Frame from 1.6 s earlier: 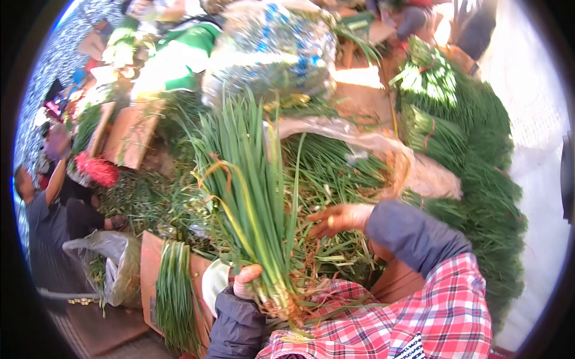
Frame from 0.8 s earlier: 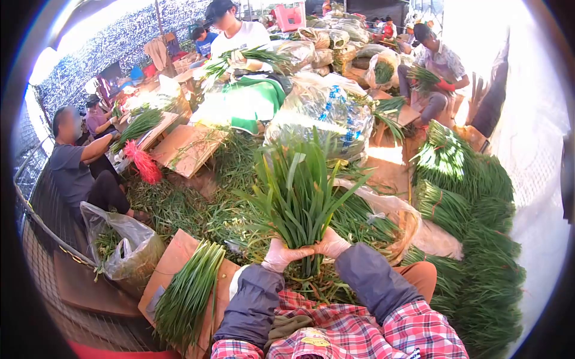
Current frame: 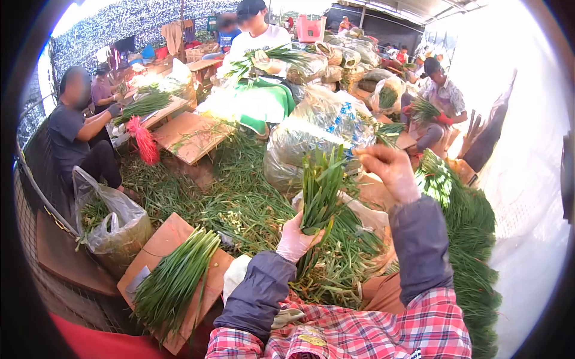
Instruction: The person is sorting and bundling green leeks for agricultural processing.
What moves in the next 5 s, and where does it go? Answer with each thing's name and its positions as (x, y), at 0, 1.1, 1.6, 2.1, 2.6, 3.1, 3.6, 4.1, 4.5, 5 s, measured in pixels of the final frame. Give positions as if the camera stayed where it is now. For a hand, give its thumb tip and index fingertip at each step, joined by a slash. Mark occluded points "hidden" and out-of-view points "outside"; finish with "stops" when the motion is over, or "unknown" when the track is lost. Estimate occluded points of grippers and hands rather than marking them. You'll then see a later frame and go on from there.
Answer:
bunch of green leeks: (318, 202) (300, 207) (247, 210) (283, 206) (308, 198) (311, 197) (326, 209) (329, 205) (330, 198) (364, 181)
left hand: (324, 230)/(318, 212) (303, 230)/(300, 207) (262, 227)/(259, 204) (285, 224)/(280, 200) (289, 195)/(292, 190) (311, 219)/(305, 196) (305, 208)/(304, 204) (313, 209)/(316, 204) (323, 190)/(327, 180) (286, 201)/(285, 189)
right hand: (352, 170)/(348, 159) outside (372, 19)/(361, 16) (292, 246)/(290, 211) (317, 213)/(313, 207) (304, 221)/(310, 198) (334, 222)/(331, 208) (324, 209)/(328, 198) (318, 216)/(322, 194) (361, 170)/(369, 162)

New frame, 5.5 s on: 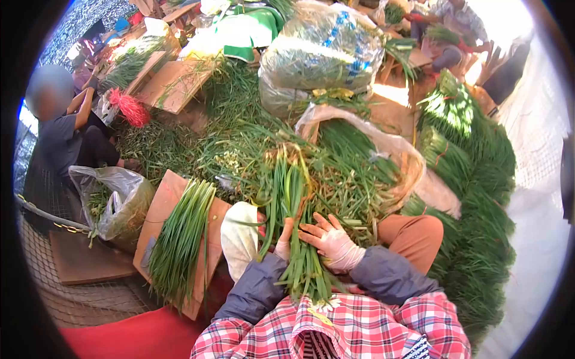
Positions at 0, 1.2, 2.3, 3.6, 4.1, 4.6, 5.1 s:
bunch of green leeks: (295, 220) (277, 229) (244, 223) (257, 245) (250, 242) stops
left hand: (292, 218)/(312, 217) (235, 277)/(235, 253) (201, 278)/(197, 246) (222, 297)/(215, 271) stops
right hand: (319, 249)/(301, 233) (364, 177)/(361, 179) (316, 198)/(316, 159) (319, 201)/(319, 197) (298, 204)/(294, 191) (351, 197)/(353, 192) (313, 193)/(312, 191)

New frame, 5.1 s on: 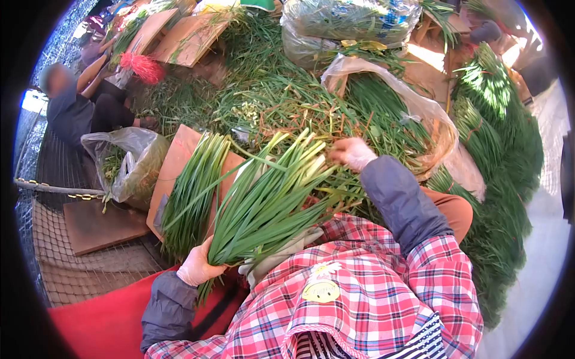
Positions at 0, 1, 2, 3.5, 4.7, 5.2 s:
bunch of green leeks: (262, 206) (257, 208) (256, 203) (250, 236) (236, 223) (248, 109)
left hand: (226, 267)/(224, 238) (225, 273)/(232, 256) (237, 269)/(242, 254) (194, 245)/(204, 222) (172, 238)/(176, 211) (177, 144)/(196, 83)
right hand: (336, 152)/(335, 149) (403, 166)/(404, 166) (322, 178)/(322, 166) (319, 227)/(301, 199) (373, 178)/(376, 168) (321, 165)/(252, 159)

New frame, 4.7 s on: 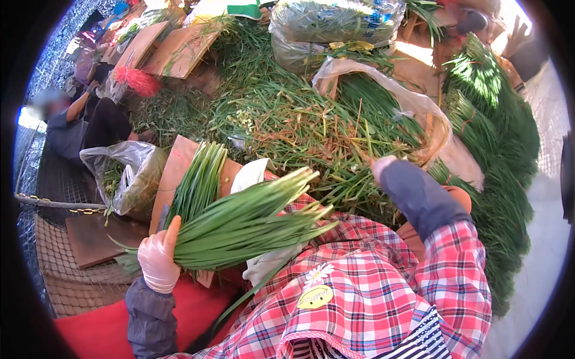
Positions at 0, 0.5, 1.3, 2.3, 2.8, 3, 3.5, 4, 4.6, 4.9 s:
bunch of green leeks: (235, 226) (240, 114) (303, 142) (274, 209) (278, 207) (279, 203) (276, 199) (280, 204) (283, 205) (277, 209)
left hand: (174, 244)/(177, 217) (175, 151)/(190, 92) (315, 209)/(294, 175) (246, 243)/(234, 213) (251, 248)/(237, 211) (249, 249)/(236, 215) (251, 246)/(234, 213) (252, 248)/(238, 213) (256, 249)/(241, 210) (253, 253)/(239, 210)
right hand: (369, 176)/(371, 166) (313, 163)/(247, 162) (292, 167)/(282, 162) (313, 182)/(320, 162) (332, 139)/(335, 136) (382, 131)/(387, 129) (307, 187)/(304, 174) (347, 162)/(349, 164) (312, 223)/(312, 227) (314, 185)/(324, 174)

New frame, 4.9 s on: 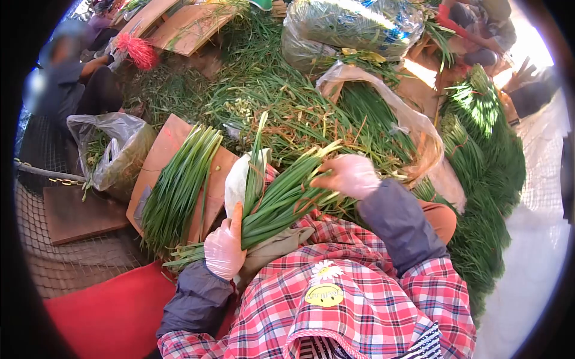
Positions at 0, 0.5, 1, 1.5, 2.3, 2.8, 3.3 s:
bunch of green leeks: (274, 206) (269, 209) (270, 226) (271, 216) (283, 212) (277, 209) (264, 190)
left hand: (242, 249)/(236, 202) (241, 244)/(229, 203) (234, 251)/(244, 216) (231, 254)/(231, 217) (239, 249)/(240, 211) (227, 245)/(225, 205) (237, 249)/(238, 227)
right hand: (317, 186)/(326, 176) (388, 128)/(381, 128) (271, 159)/(270, 163) (350, 152)/(348, 142) (344, 181)/(342, 176) (353, 177)/(350, 177) (368, 141)/(371, 130)

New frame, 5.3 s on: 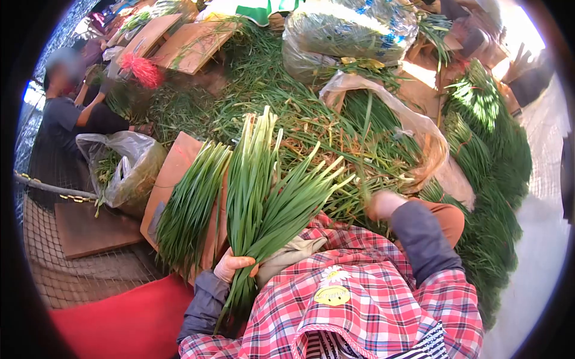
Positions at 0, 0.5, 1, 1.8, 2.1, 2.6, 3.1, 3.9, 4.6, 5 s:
bunch of green leeks: (263, 206) (272, 210) (318, 176) (388, 130) (350, 189) (344, 200) (338, 217) (342, 214) stops
left hand: (251, 262)/(259, 248) (258, 268)/(270, 246) (298, 252)/(298, 228) (327, 225)/(326, 169) (312, 153)/(324, 133) (314, 161)/(316, 144) (308, 167)/(310, 145) (309, 171)/(315, 141) (316, 167)/(311, 140) (324, 172)/(321, 141)
right hand: (376, 199)/(379, 192) (315, 223)/(315, 226) (348, 199)/(303, 179) (397, 141)/(370, 134) (366, 205)/(342, 198) (345, 193)/(334, 169) (341, 178)/(338, 163) (335, 173)/(329, 158) (323, 180)/(315, 163) (325, 189)/(323, 178)

